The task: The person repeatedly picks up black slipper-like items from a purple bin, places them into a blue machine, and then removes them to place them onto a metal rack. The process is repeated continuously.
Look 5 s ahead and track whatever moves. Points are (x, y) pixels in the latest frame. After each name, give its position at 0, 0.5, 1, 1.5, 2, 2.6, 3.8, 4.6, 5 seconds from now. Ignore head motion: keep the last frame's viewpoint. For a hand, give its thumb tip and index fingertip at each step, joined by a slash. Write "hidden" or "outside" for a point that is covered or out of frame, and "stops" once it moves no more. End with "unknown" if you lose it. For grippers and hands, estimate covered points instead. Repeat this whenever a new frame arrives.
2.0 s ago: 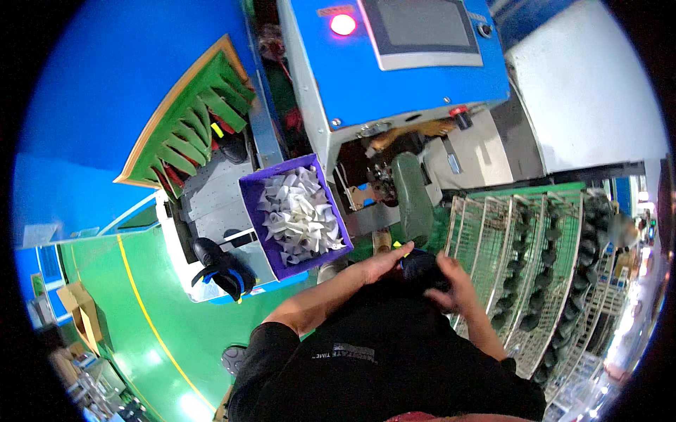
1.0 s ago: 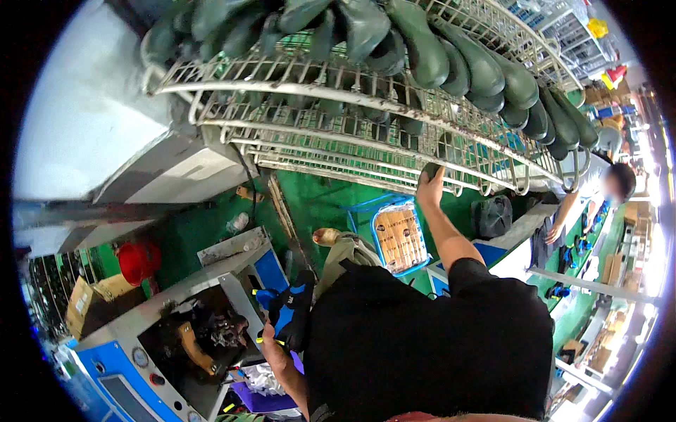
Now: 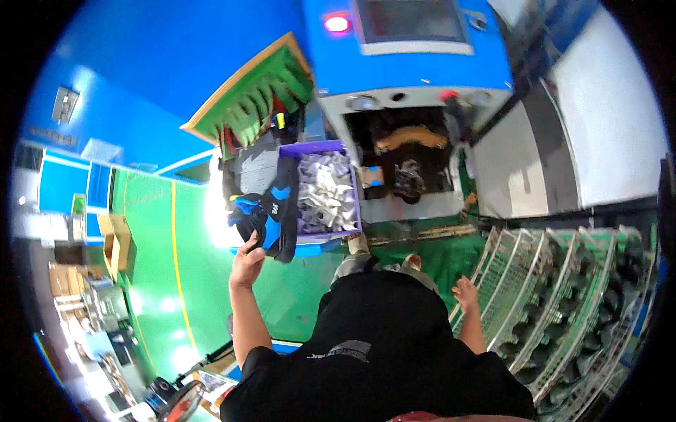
black and blue shoe: (243, 211) (238, 225) (255, 398) hidden hidden hidden hidden hidden hidden
black and blue shoe: (276, 214) (262, 217) (271, 391) hidden hidden hidden hidden hidden hidden
black and blue shoe: (285, 127) (285, 127) (285, 127) (285, 127) (293, 145) (263, 200) (440, 228) (419, 169) (416, 164)
left hand: (264, 248)/(266, 234) (269, 246)/(260, 245) (282, 398)/(278, 402) (270, 272)/(262, 270) (299, 148)/(279, 147) (257, 214)/(264, 204) (404, 206)/(399, 211) (362, 212)/(360, 214) (374, 206)/(373, 210)
right hand: (460, 280)/(464, 276) (435, 247)/(441, 237) (414, 225)/(414, 212) (366, 127)/(360, 107) (375, 98)/(379, 71) (344, 141)/(351, 110) (452, 220)/(453, 192) (408, 171)/(435, 135) (409, 187)/(439, 151)

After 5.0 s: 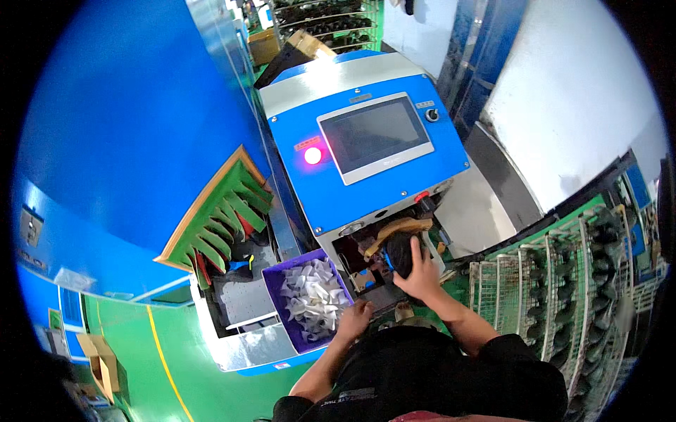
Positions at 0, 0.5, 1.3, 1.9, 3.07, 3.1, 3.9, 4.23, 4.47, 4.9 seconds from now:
black and blue shoe: (402, 258) (434, 345) (432, 327) (452, 335) (238, 338) stops
green shoe last: hidden (411, 279) (505, 363) hidden hidden hidden hidden hidden hidden hidden
black and blue shoe: (235, 271) (235, 271) (235, 271) (235, 271) (235, 271) (235, 271) (240, 265) (274, 297) (345, 302) (436, 326)
left hand: (373, 303)/(371, 305) (406, 320)/(415, 330) (438, 318)/(423, 314) (468, 326)/(457, 325) (251, 326)/(246, 317) (248, 317)/(242, 305) (245, 276)/(254, 283) (305, 340)/(294, 332) (372, 358)/(339, 334) (399, 340)/(395, 336)
right hand: (399, 277)/(417, 239) (432, 313)/(442, 290) (492, 367)/(497, 373) (511, 405)/(511, 409) (359, 221)/(357, 193) (360, 225)/(357, 196) (360, 229)/(359, 198) (348, 284)/(357, 247) (355, 312)/(350, 268) (432, 304)/(418, 316)

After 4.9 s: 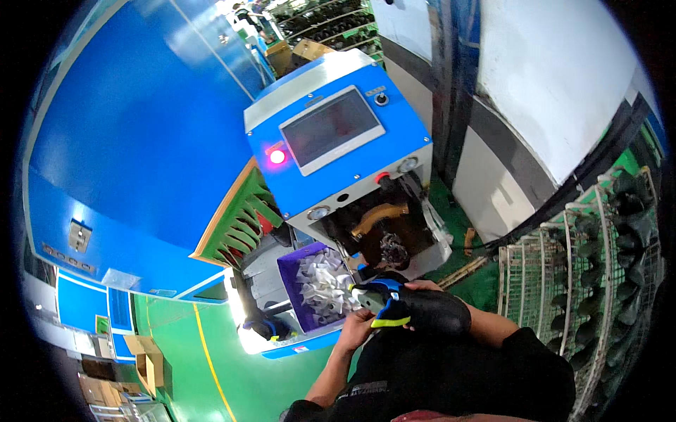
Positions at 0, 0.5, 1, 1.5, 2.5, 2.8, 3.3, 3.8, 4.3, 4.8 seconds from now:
black and blue shoe: (264, 326) (264, 326) (264, 326) (264, 326) (264, 326) (264, 326) (264, 326) (264, 326) (264, 326) (250, 325)
black and blue shoe: (417, 309) (427, 300) (408, 249) (391, 247) (405, 327) (386, 320) (436, 310) (447, 318) (402, 323) (270, 322)
green shoe last: (369, 299) (400, 301) hidden hidden (398, 261) (410, 276) (520, 410) hidden hidden hidden
left hand: (382, 322)/(380, 318) (386, 289)/(395, 295) (367, 298)/(364, 306) (333, 294)/(336, 299) (395, 308)/(401, 314) (368, 302)/(373, 305) (429, 299)/(425, 293) (444, 310)/(442, 304) (379, 325)/(374, 318) (291, 338)/(282, 337)
right hand: (412, 286)/(399, 298) (433, 298)/(425, 266) (404, 250)/(417, 212) (389, 243)/(387, 212) (408, 288)/(414, 268) (419, 311)/(425, 279) (516, 406)/(524, 413) (522, 420)/outside (480, 349)/(483, 341) (468, 297)/(469, 293)

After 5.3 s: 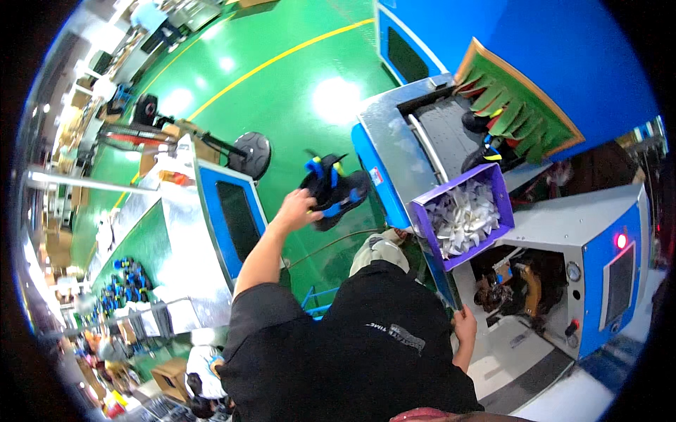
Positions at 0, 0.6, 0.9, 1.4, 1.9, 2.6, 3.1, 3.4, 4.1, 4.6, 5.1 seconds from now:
black and blue shoe: (483, 157) (483, 157) (483, 157) (473, 153) (476, 214) (509, 330) (478, 339) (506, 331) (507, 309) (499, 321) (435, 312)
left hand: (320, 216)/(312, 207) (259, 211)/(256, 210) (442, 174)/(441, 158) (470, 152)/(466, 141) (461, 211)/(462, 199) (489, 318)/(477, 311) (488, 308)/(482, 303) (474, 283)/(469, 280) (469, 267)/(462, 264) (491, 294)/(469, 312) (456, 308)/(446, 307)
right hand: (456, 312)/(464, 305) (522, 273)/(524, 262) (574, 274)/(590, 272) (561, 279)/(581, 280) (503, 256)/(538, 248) (501, 333)/(530, 332) (483, 349)/(498, 333) (514, 323)/(528, 329) (510, 294)/(536, 302) (475, 318)/(508, 326) (490, 316)/(496, 313)

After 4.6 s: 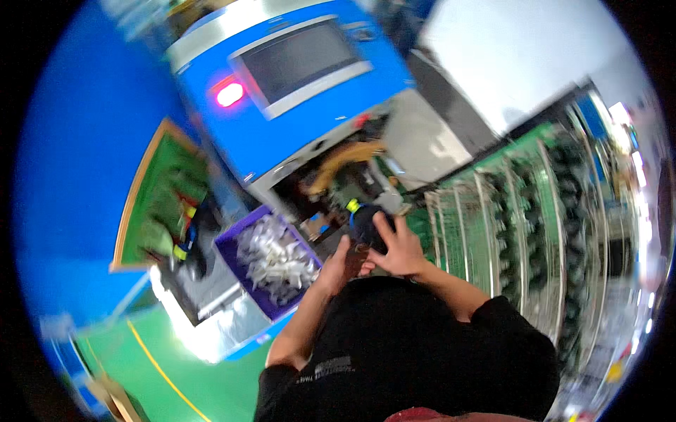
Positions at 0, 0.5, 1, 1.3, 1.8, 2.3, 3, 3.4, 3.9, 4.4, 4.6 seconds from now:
black and blue shoe: (371, 227) (380, 275) (395, 251) (399, 249) (263, 298) (217, 328) stops
green shoe last: hidden (356, 216) (470, 203) (491, 185) hidden hidden hidden hidden hidden hidden hidden
black and blue shoe: (190, 256) (190, 256) (190, 256) (190, 256) (190, 256) (190, 256) (194, 271) (254, 295) (403, 255) (404, 243) (391, 229)
green shoe last: hidden hidden hidden hidden hidden hidden hidden (229, 292) (348, 262) (371, 254) hidden
left hand: (343, 237)/(368, 248) (366, 262)/(369, 264) (373, 237)/(376, 251) (394, 239)/(379, 244) (259, 343)/(258, 337) (236, 308)/(221, 305) (187, 278)/(188, 279) (271, 322)/(248, 304) (374, 280)/(372, 281) (360, 246)/(366, 254) (359, 235)/(350, 235)
right hand: (372, 251)/(375, 214) (368, 233)/(365, 211) (477, 218)/(468, 216) (493, 197)/(490, 191) (418, 200)/(412, 199) (293, 165)/(282, 135) (285, 170)/(276, 138) (300, 290)/(274, 233) (393, 272)/(379, 235) (407, 241)/(386, 213) (397, 230)/(386, 193)

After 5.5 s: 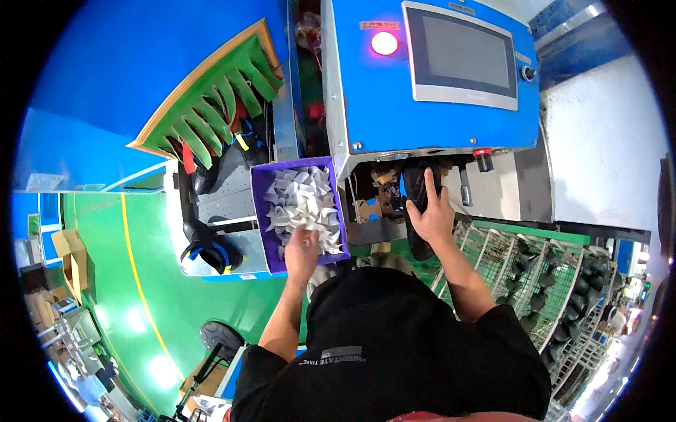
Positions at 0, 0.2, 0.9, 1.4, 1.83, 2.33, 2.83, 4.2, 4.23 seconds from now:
black and blue shoe: (210, 248) (210, 248) (210, 248) (210, 248) (210, 248) (198, 240) (255, 370) hidden hidden
black and blue shoe: (419, 206) (428, 204) (400, 272) (413, 274) (352, 279) (220, 240) (263, 363) hidden hidden
green shoe last: hidden hidden (426, 226) (502, 284) hidden hidden hidden hidden hidden
black and blue shoe: (251, 146) (251, 146) (251, 146) (251, 146) (251, 146) (251, 146) (251, 146) (234, 169) (229, 179)
left hand: (317, 232)/(307, 229) (360, 230)/(364, 238) (394, 267)/(391, 265) (395, 258)/(384, 261) (297, 300)/(293, 286) (245, 262)/(233, 257) (287, 375)/(276, 376) (241, 176)/(232, 173) (236, 183)/(228, 180)
right hand: (411, 202)/(430, 169) (417, 214)/(444, 184) (434, 256)/(433, 228) (500, 286)/(502, 277) (497, 284)/(495, 285) (440, 231)/(437, 233) (402, 227)/(400, 218) (417, 161)/(428, 126) (417, 158)/(426, 124)

